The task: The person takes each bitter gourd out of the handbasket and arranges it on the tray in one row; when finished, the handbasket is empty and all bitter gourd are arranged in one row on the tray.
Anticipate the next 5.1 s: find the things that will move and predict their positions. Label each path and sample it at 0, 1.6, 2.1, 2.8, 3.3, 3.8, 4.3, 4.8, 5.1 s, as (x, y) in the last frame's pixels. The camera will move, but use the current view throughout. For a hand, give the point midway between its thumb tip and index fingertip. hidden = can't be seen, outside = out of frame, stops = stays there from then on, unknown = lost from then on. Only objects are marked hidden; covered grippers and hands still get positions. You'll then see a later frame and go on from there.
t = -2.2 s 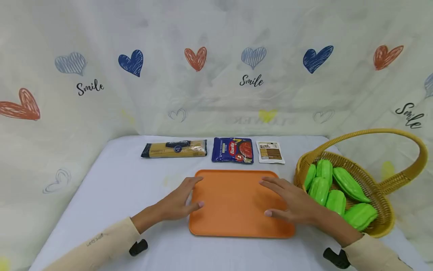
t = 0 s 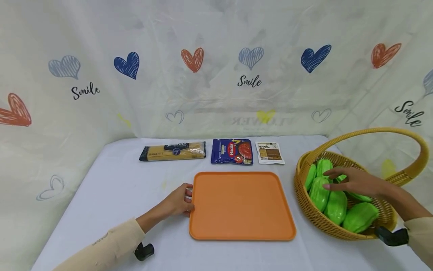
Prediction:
green bitter gourd: (320, 193) (318, 194) (318, 189) (329, 185) (332, 196) (324, 210) (305, 215) (289, 207) (281, 204)
right hand: (330, 181) (322, 184) (323, 179) (331, 163) (333, 173) (323, 189) (306, 194) (292, 189) (284, 187)

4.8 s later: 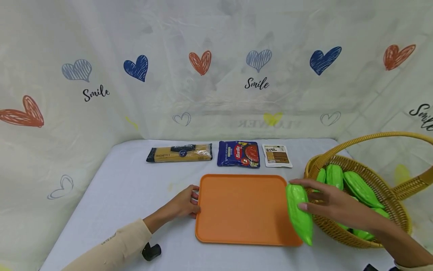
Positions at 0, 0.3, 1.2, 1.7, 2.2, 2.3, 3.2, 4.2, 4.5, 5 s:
green bitter gourd: (300, 213) (292, 210) (254, 205) (237, 201) (227, 196) (226, 195) (218, 189) (210, 187) stops
right hand: (301, 194) (292, 191) (254, 191) (239, 187) (229, 183) (228, 183) (220, 177) (214, 175) (217, 174) (222, 174)

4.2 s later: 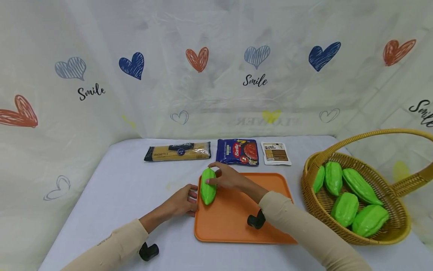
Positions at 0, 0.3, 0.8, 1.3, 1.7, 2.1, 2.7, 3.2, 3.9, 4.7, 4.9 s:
right hand: (212, 174) (216, 173) (221, 173) (228, 179) (240, 179) (256, 185) (292, 195) (321, 195) (339, 173) (343, 165) (340, 166)

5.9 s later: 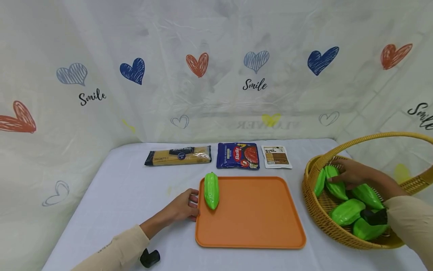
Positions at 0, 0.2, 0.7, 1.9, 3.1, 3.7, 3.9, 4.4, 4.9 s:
green bitter gourd: (336, 183) (336, 182) (340, 182) (342, 187) (331, 218) (301, 206) (292, 204) (278, 202) (265, 203)
right hand: (338, 172) (338, 172) (342, 170) (340, 172) (323, 200) (300, 191) (292, 189) (281, 187) (270, 188)

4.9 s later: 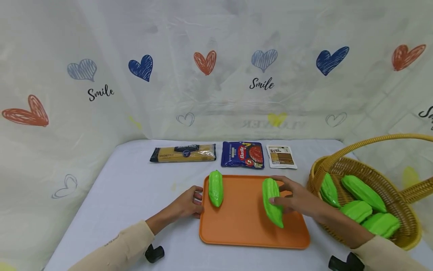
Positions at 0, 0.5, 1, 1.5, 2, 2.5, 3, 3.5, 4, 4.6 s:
green bitter gourd: (272, 202) (261, 201) (255, 195) (248, 192) (242, 190) (236, 188) (230, 188) stops
right hand: (275, 188) (266, 187) (259, 183) (252, 179) (246, 178) (240, 177) (235, 176) (234, 177) (235, 177) (245, 174)

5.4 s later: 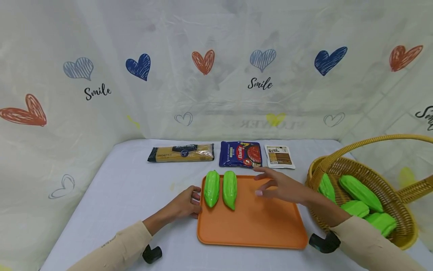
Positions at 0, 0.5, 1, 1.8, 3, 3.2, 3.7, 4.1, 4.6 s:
right hand: (260, 181) (277, 192) (307, 199) (343, 188) (327, 174) (325, 177) (324, 183) (325, 182) (329, 177)

